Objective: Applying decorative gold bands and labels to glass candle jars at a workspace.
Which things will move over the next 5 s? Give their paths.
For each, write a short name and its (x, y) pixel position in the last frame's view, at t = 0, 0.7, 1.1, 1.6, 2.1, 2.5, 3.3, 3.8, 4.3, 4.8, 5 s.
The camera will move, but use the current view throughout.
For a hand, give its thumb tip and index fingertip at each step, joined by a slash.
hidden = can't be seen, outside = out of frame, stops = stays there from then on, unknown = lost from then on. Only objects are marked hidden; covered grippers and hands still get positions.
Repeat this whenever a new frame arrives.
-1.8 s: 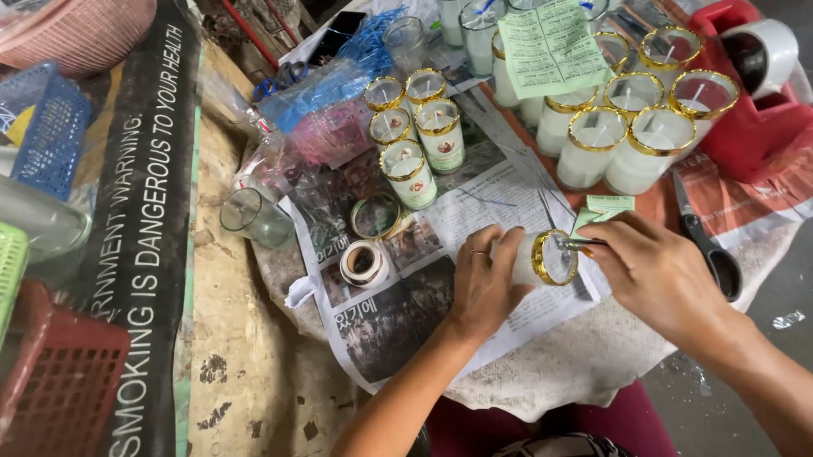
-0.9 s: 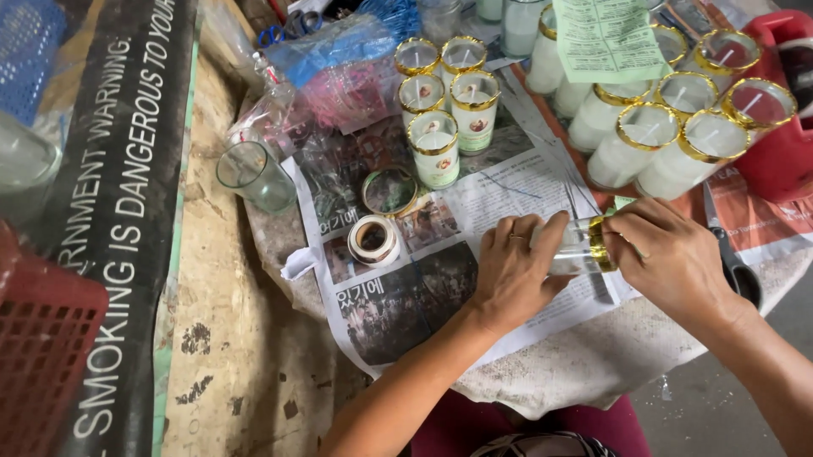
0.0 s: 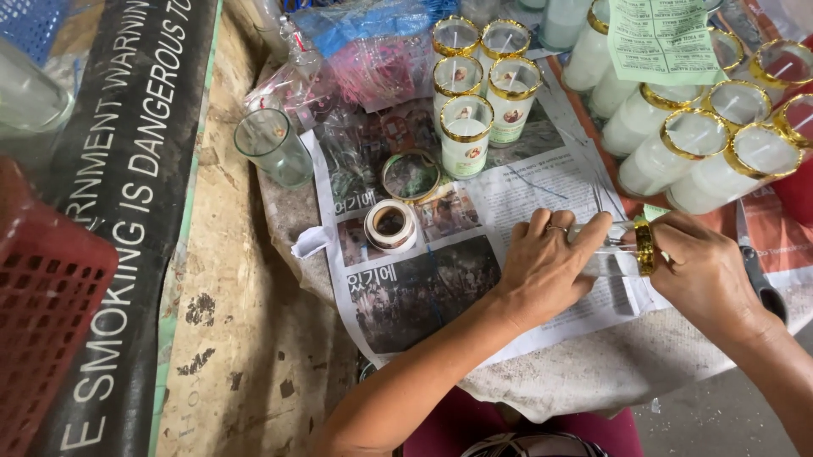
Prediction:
small metal clipper: (620, 242) (623, 234) (622, 242) (626, 244) (625, 248) (626, 247) (624, 252) (624, 251) (624, 254) stops
right hand: (667, 247)/(672, 262) (670, 250)/(656, 237) (662, 250)/(678, 263) (667, 243)/(655, 241) (674, 244)/(663, 247) (674, 244)/(666, 250) (670, 261)/(672, 269) (666, 262)/(665, 268) (653, 258)/(637, 254) (654, 260)/(660, 278) (654, 267)/(649, 271)

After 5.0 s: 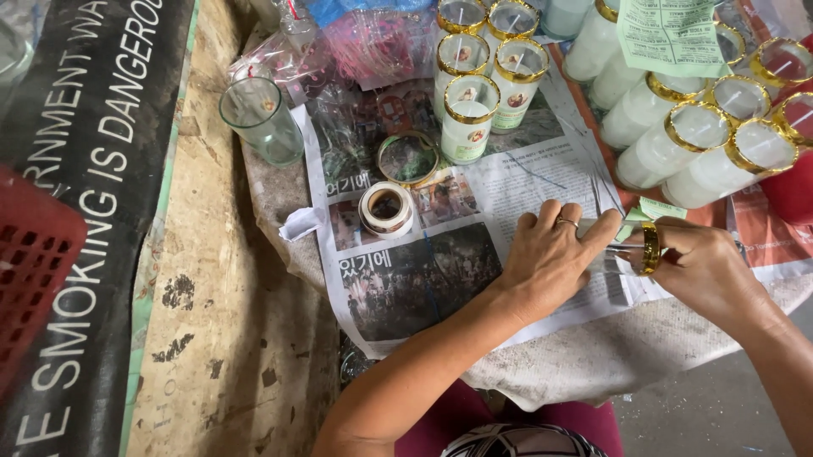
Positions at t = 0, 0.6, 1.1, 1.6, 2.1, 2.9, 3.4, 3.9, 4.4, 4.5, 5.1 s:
gold-rimmed glass candle jar: (621, 248) (625, 237) (585, 186) (538, 187) (563, 207) (564, 209) (564, 209) (564, 209) (564, 209) (564, 209) (572, 192)
small metal clipper: (622, 249) (601, 238) (583, 228) (773, 226) (775, 228) stops
small green paper label: hidden hidden hidden hidden hidden (674, 261) (674, 261) (607, 265) (582, 271) (592, 277) (656, 242)
left hand: (567, 261)/(606, 221) (554, 235)/(622, 196) (531, 190)/(564, 150) (548, 240)/(518, 148) (569, 244)/(572, 181) (560, 283)/(550, 230) (604, 290)/(614, 266) (594, 280)/(599, 284) (567, 289)/(559, 302) (576, 293)/(575, 303) (584, 234)/(556, 180)
right hand: (648, 258)/(644, 262) (594, 250)/(616, 257) (595, 244)/(592, 246) (785, 233)/(792, 223) (758, 239)/(746, 229) (687, 249)/(690, 230) (736, 242)/(736, 255) (649, 267)/(635, 266) (684, 230)/(709, 190) (683, 239)/(695, 214) (697, 251)/(701, 244)

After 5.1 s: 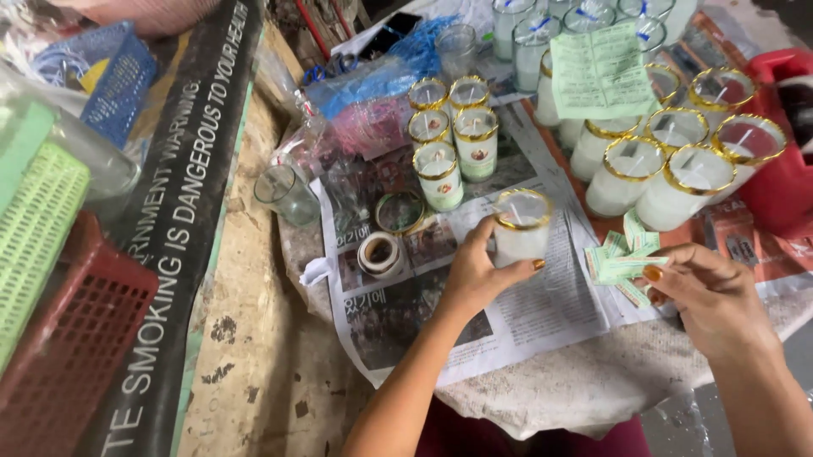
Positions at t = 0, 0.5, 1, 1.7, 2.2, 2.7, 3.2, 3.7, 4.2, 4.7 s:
gold-rimmed glass candle jar: (521, 230) (531, 199) (531, 199) (517, 189) (528, 196) (527, 201) (526, 201) (529, 206) (530, 207) (540, 216)
small green paper label: (630, 268) (542, 227) (540, 219) (526, 206) (530, 217) (529, 220) (528, 222) (540, 227) (537, 231) (538, 241)
left hand: (532, 265)/(511, 220) (511, 202)/(529, 185) (540, 230)/(525, 182) (527, 214)/(518, 182) (538, 225)/(529, 186) (535, 230)/(525, 189) (536, 231)/(524, 197) (538, 233)/(526, 183) (540, 235)/(529, 190) (536, 246)/(534, 198)
right hand: (660, 275)/(661, 267) (560, 232)/(571, 235) (554, 228)/(566, 225) (488, 432)/(473, 387) outside outside outside (592, 235)/(595, 256) (560, 225)/(578, 232) (659, 227)/(662, 215)

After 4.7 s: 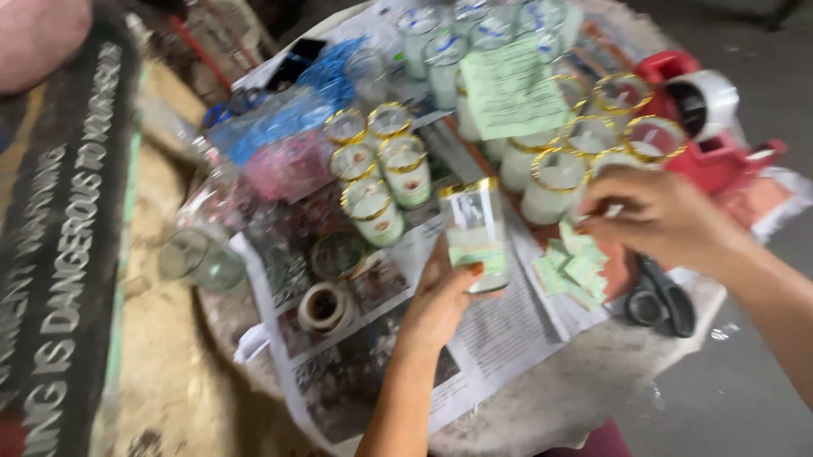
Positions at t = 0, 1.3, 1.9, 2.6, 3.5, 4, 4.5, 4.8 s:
gold-rimmed glass candle jar: (475, 236) (500, 235) (506, 247) (504, 240) (461, 263) stops
small green paper label: (478, 259) (495, 253) (501, 268) hidden hidden hidden hidden hidden
roll of round stickers: (325, 310) (325, 310) (325, 310) (325, 310) (325, 310) (316, 295) (325, 290) (326, 286)
left hand: (477, 268)/(466, 217) (481, 257)/(491, 218) (471, 256)/(487, 221) (508, 290)/(476, 214) (438, 310)/(408, 260) (307, 335)/(306, 325) (322, 330)/(317, 326) (325, 326)/(321, 318)
right hand: (584, 228)/(583, 217) (720, 216)/(702, 229) (507, 264)/(498, 267) (494, 251)/(485, 223) (461, 290)/(461, 231) (337, 318)/(327, 311) (333, 311)/(331, 308) (333, 311)/(327, 311)

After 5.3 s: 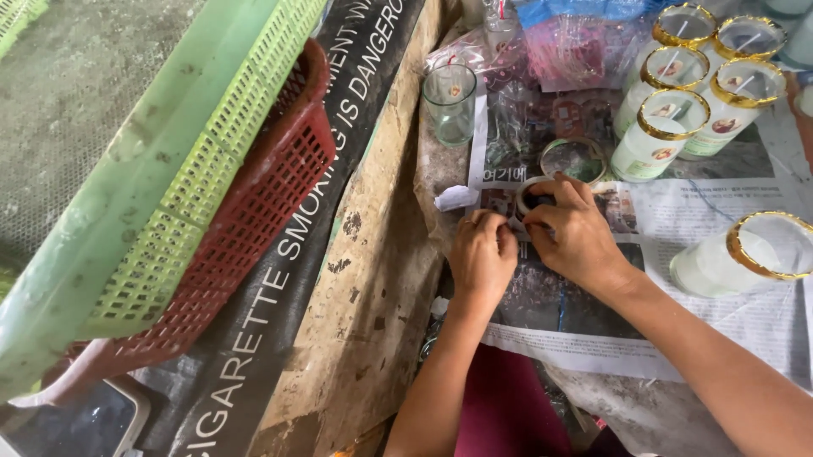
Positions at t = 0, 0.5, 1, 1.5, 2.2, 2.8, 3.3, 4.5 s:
gold-rimmed glass candle jar: (737, 258) (737, 258) (737, 258) (737, 258) (737, 242) (714, 243) (724, 247) (759, 251)
small green paper label: hidden hidden hidden hidden (742, 276) (718, 272) (721, 276) hidden
small round picture sticker: hidden (515, 247) (553, 263) (600, 281) outside (751, 237) (748, 241) hidden
left hand: (502, 231)/(504, 227) (496, 244)/(503, 239) (543, 275)/(551, 267) (594, 294)/(605, 293) (752, 190)/(784, 222) (716, 191)/(725, 215) (722, 196)/(712, 223) (757, 229)/(762, 187)
right hand: (532, 225)/(528, 223) (529, 244)/(527, 240) (547, 252)/(543, 264) (586, 271)/(580, 280) outside/(806, 265) (758, 239)/(748, 248) (738, 245)/(749, 243) (728, 280)/(771, 222)

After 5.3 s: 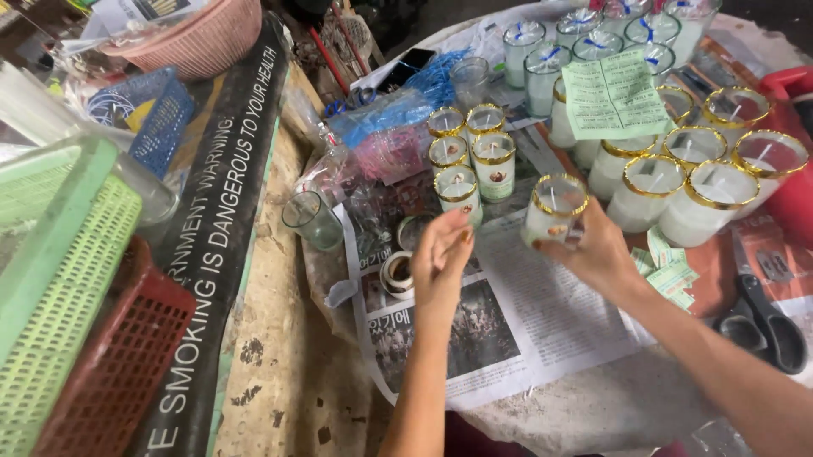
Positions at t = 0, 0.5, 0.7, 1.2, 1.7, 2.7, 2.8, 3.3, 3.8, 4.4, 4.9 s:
gold-rimmed glass candle jar: (554, 212) (524, 119) (517, 118) stops
roll of round stickers: (399, 274) (399, 274) (399, 274) (399, 274) (399, 274) (399, 274) (399, 274) (399, 274) (399, 274) (402, 273) (417, 274)
small round picture sticker: (558, 230) (522, 136) (516, 133) stops
green printed label sheet: (614, 95) (614, 95) (614, 95) (586, 82) (575, 60) (549, 15) (557, 57) (557, 57) (557, 57) (557, 57) hidden
gold-rimmed glass candle jar: (564, 117) (564, 117) (564, 117) (564, 117) (564, 117) (564, 117) (561, 112) (558, 99) (521, 268) stops
left hand: (473, 238)/(462, 212) (453, 336)/(458, 324) (450, 335)/(459, 327) (447, 336)/(457, 324) (450, 340)/(456, 323) (441, 334)/(449, 323) (445, 334)/(453, 327) (445, 339)/(451, 322) (460, 332)/(466, 321) (378, 297)/(392, 264) (432, 295)/(413, 300)
right hand: (535, 254)/(560, 213) (517, 149)/(534, 124) (509, 153)/(524, 136) (571, 133)/(590, 90) (609, 95)/(595, 90) (565, 68)/(568, 49) (569, 94)/(572, 83) (575, 103)/(582, 102) (546, 270)/(547, 272) (463, 341)/(452, 330) (460, 343)/(454, 332)

